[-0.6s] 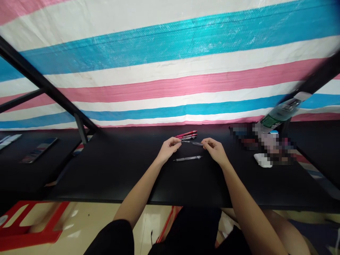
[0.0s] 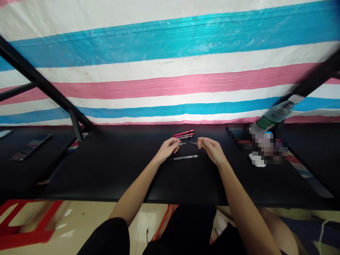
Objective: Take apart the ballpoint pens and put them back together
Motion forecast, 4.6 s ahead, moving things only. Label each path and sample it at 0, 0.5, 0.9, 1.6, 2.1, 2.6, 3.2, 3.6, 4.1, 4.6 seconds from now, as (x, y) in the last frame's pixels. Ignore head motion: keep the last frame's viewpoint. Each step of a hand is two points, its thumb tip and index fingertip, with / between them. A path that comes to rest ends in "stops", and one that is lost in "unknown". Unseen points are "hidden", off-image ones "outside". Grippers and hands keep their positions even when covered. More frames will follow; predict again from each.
clear ballpoint pen with grey grip: (179, 144) (180, 142) (179, 140) (181, 144) (181, 144) (187, 142) stops
clear pen barrel: (195, 144) (195, 144) (197, 145) (202, 138) (202, 140) hidden hidden hidden hidden hidden
thin black ink refill: (189, 142) (185, 138) (184, 134) (189, 140) (189, 141) hidden hidden hidden hidden hidden
right hand: (203, 140)/(198, 139) (203, 140)/(199, 137) (198, 146)/(197, 146) (205, 138)/(201, 139) (204, 140)/(200, 139) (202, 141)/(198, 140) (202, 141)/(197, 141) stops

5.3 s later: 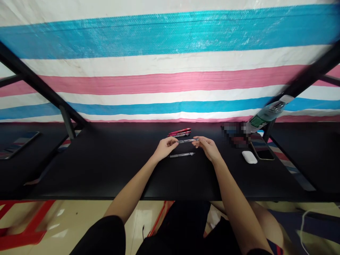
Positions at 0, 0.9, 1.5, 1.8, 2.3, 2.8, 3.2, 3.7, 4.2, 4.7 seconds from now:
clear ballpoint pen with grey grip: (186, 141) (214, 140) (212, 140) (212, 141) (208, 144) (187, 145) (178, 140) stops
clear ballpoint pen with grey grip: (182, 154) (182, 154) (182, 154) (182, 154) (182, 154) (182, 154) (182, 154) (180, 151) (186, 143) (186, 145)
left hand: (179, 143)/(178, 143) (179, 146)/(180, 147) (179, 147)/(180, 148) (179, 147)/(180, 148) (179, 147)/(180, 148) (181, 149)/(182, 147) (171, 143)/(172, 144) (168, 141)/(170, 140) (179, 146)/(181, 143) (180, 146)/(179, 151)
right hand: (199, 137)/(194, 138) (238, 133)/(225, 140) (231, 133)/(226, 142) (229, 133)/(225, 142) (222, 130)/(212, 138) (193, 141)/(192, 142) (191, 144)/(191, 144) (186, 150)/(187, 151) (193, 141)/(193, 142) (196, 140)/(194, 140)

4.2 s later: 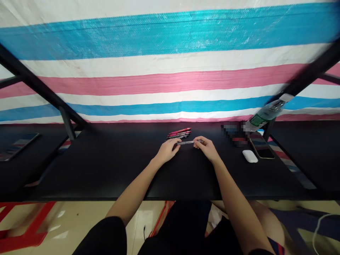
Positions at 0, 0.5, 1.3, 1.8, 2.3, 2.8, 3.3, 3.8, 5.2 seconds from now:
clear ballpoint pen with grey grip: (186, 142) (187, 144) (186, 144) (185, 144) (185, 142) (174, 140) (173, 141) (173, 141) (170, 136)
thin black ink refill: hidden hidden hidden hidden hidden (183, 140) (182, 142) (187, 142) (190, 143)
left hand: (179, 146)/(182, 143) (181, 146)/(180, 150) (181, 145)/(180, 149) (179, 142)/(178, 149) (179, 143)/(179, 147) (175, 142)/(175, 141) (174, 142)/(175, 141) (173, 141)/(174, 141) (170, 137)/(172, 136)
right hand: (194, 141)/(193, 142) (196, 140)/(194, 140) (195, 142)/(194, 141) (194, 143)/(193, 142) (195, 141)/(195, 140) (208, 135)/(209, 135) (204, 137)/(205, 136) (204, 137)/(204, 136) (207, 135)/(204, 133)

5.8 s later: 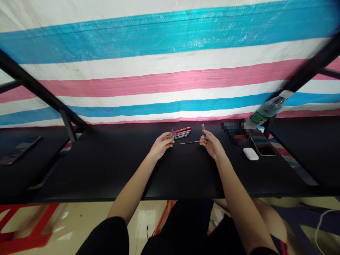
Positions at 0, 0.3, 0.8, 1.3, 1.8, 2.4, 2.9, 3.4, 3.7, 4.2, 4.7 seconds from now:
clear pen barrel: (204, 132) (204, 131) (205, 131) (202, 135) (200, 137) stops
thin black ink refill: (190, 142) (190, 142) (190, 142) (190, 142) (190, 142) (189, 143) (193, 134) (188, 138) (189, 138) (190, 140) (186, 139)
left hand: (173, 140)/(172, 134) (174, 139)/(172, 135) (172, 136)/(172, 134) (172, 137)/(173, 135) (173, 137)/(174, 138) (174, 137)/(175, 139) stops
right hand: (206, 134)/(203, 131) (204, 135)/(204, 132) (206, 134)/(203, 131) (203, 137)/(203, 136) (203, 139)/(201, 137) (196, 142)/(194, 143) (198, 138)/(197, 139) (195, 140)/(195, 142) (194, 141)/(194, 143) (197, 139)/(197, 139) (202, 136)/(195, 137)

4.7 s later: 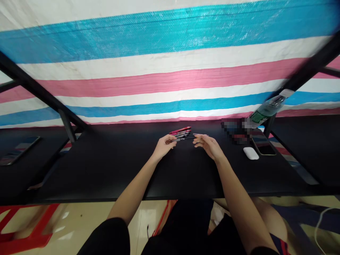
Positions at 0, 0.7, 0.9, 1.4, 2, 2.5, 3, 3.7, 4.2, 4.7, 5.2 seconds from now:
clear ballpoint pen with grey grip: (175, 140) (175, 137) (175, 137) (174, 137) (176, 139) (176, 139) (184, 141) stops
thin black ink refill: (186, 139) (181, 129) (180, 129) (174, 126) (185, 137) (185, 138) hidden hidden hidden hidden hidden
left hand: (178, 143)/(176, 140) (175, 135)/(176, 139) (174, 134)/(175, 139) (177, 137)/(175, 138) (178, 140)/(176, 140) (178, 141)/(176, 140) (177, 136)/(176, 145) (177, 137)/(176, 146) (181, 142)/(178, 143) stops
right hand: (203, 136)/(195, 136) (204, 136)/(203, 134) (202, 139)/(201, 133) (201, 137)/(202, 138) (201, 136)/(198, 135) (201, 137)/(200, 136) (199, 139)/(194, 138) stops

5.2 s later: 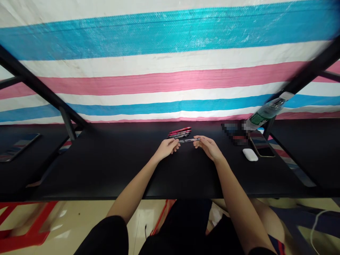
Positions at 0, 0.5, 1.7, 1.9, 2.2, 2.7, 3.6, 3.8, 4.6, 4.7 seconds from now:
clear ballpoint pen with grey grip: (185, 141) (185, 141) (212, 140) (214, 139) (213, 140) (213, 140) (188, 147) (187, 149) (185, 153) (185, 153)
left hand: (180, 140)/(179, 146) (181, 143)/(179, 145) (177, 138)/(179, 142) (177, 138)/(179, 142) (177, 139)/(179, 143) (177, 139)/(179, 144) (186, 151)/(186, 145) (184, 152)/(185, 151) (179, 145)/(179, 147) (174, 142)/(176, 143)
right hand: (200, 138)/(194, 137) (200, 138)/(194, 138) (228, 129)/(220, 137) (237, 132)/(226, 143) (230, 131)/(225, 142) (229, 131)/(226, 143) (193, 143)/(189, 142) (190, 147)/(186, 145) (199, 138)/(194, 135) (199, 138)/(194, 136)

